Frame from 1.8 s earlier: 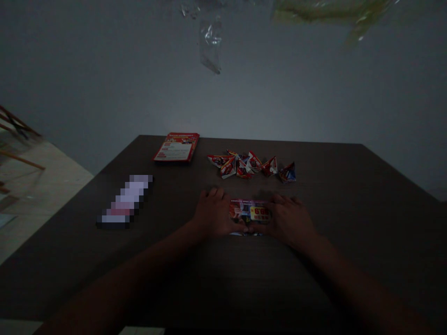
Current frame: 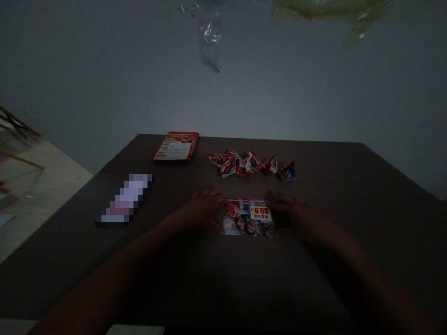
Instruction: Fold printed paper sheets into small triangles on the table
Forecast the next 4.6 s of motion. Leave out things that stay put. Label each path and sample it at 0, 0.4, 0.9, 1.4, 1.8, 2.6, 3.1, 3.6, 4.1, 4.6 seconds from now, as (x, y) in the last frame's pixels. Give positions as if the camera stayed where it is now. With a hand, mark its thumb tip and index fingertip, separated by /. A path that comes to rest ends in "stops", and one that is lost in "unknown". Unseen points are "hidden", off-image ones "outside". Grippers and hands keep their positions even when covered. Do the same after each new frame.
folded blue and pink printed flyer: (249, 217) (248, 216) (248, 216) (248, 214) (248, 210) (246, 203) (235, 197) (247, 206) (248, 207) (260, 201)
left hand: (222, 235)/(228, 205) (222, 235)/(229, 204) (229, 235)/(230, 206) (245, 238)/(245, 224) (250, 233)/(248, 225) (243, 214)/(247, 213) (224, 188)/(224, 188) (223, 215)/(237, 207) (228, 215)/(239, 210) (232, 208)/(238, 190)
right hand: (277, 234)/(267, 205) (278, 235)/(267, 206) (277, 238)/(265, 208) (267, 234)/(265, 211) (262, 234)/(265, 213) (265, 217)/(260, 209) (262, 213)/(252, 202) (269, 220)/(257, 215) (269, 220)/(257, 215) (273, 197)/(270, 194)

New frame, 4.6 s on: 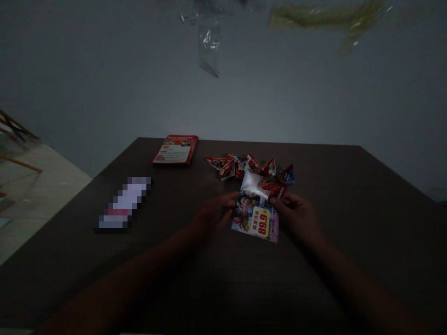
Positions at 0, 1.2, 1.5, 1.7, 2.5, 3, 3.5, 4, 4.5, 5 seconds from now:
folded blue and pink printed flyer: (259, 205) (247, 209) (248, 206) (249, 206) (248, 212) (248, 214) (252, 216) (261, 219) (260, 227) (257, 232)
left hand: (231, 212)/(237, 195) (231, 220)/(233, 216) (233, 215)/(231, 215) (235, 213)/(232, 212) (236, 213)/(230, 216) (240, 222)/(237, 213) (241, 222)/(242, 218) (242, 217)/(241, 213) (251, 222)/(249, 220) (248, 217)/(246, 224)
right hand: (272, 201)/(269, 198) (264, 224)/(256, 219) (263, 219)/(259, 219) (262, 213)/(268, 223) (263, 213)/(264, 220) (264, 216)/(265, 223) (268, 212)/(267, 223) (269, 206)/(265, 214) (262, 211)/(259, 209) (259, 214)/(258, 217)

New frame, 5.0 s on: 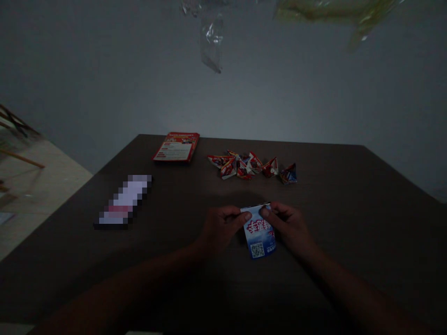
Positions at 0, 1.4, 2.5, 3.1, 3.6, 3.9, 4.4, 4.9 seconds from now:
folded blue and pink printed flyer: (259, 231) (258, 236) (259, 236) (259, 237) (254, 236) (256, 238) (255, 248) (248, 229)
left hand: (250, 216)/(248, 223) (250, 215)/(245, 228) (250, 218)/(246, 229) (250, 219)/(244, 229) (248, 215)/(248, 220) (250, 216)/(248, 219) (252, 219)/(252, 218) (241, 201)/(239, 206)
right hand: (261, 213)/(260, 216) (269, 212)/(266, 221) (272, 214)/(270, 218) (272, 213)/(269, 218) (262, 216)/(260, 220) (263, 217)/(259, 220) (257, 222)/(257, 230) (256, 219)/(256, 226)

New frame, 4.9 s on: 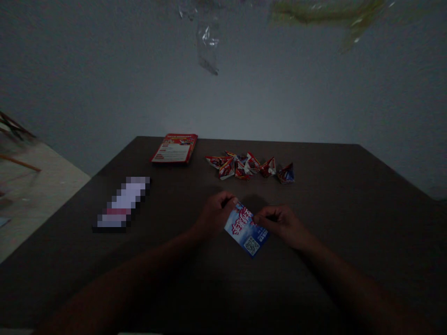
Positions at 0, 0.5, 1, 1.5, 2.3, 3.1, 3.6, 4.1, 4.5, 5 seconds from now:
folded blue and pink printed flyer: (246, 229) (249, 217) (259, 218) (261, 221) (250, 214) (241, 206) (242, 206) stops
left hand: (238, 201)/(237, 207) (232, 197)/(231, 204) (232, 214)/(238, 198) (237, 232)/(250, 212) (237, 212)/(238, 210) (230, 213)/(223, 213) (231, 214)/(224, 216) (234, 218)/(223, 216) stops
right hand: (253, 219)/(254, 226) (266, 205)/(270, 216) (270, 200)/(272, 208) (269, 201)/(273, 209) (271, 211)/(270, 199) (249, 235)/(244, 231) (251, 216)/(256, 226) (250, 214)/(255, 224) stops

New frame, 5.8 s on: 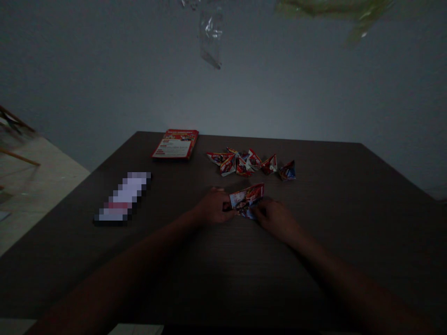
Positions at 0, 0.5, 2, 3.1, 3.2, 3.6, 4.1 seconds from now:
right hand: (253, 208)/(257, 217) (253, 208)/(257, 217) (253, 207)/(257, 216) (248, 221)/(244, 209) (246, 223)/(242, 212) (243, 226)/(239, 212) (243, 226)/(240, 212)

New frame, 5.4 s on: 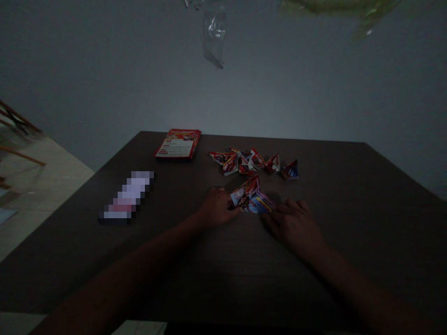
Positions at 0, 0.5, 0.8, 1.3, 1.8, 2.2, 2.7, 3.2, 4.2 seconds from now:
left hand: (240, 209)/(231, 209) (242, 211)/(234, 210) (248, 207)/(238, 210) (249, 207)/(240, 209) (251, 207)/(240, 204) (251, 206)/(237, 203) (251, 207)/(238, 203) (251, 208)/(239, 203) (251, 204)/(251, 200)
right hand: (267, 215)/(273, 222) (261, 208)/(259, 205) (261, 206)/(260, 209) (260, 205)/(261, 208) (260, 205)/(261, 207) (258, 206)/(257, 205) (251, 214)/(256, 209) (255, 213)/(256, 209) (267, 209)/(266, 189)

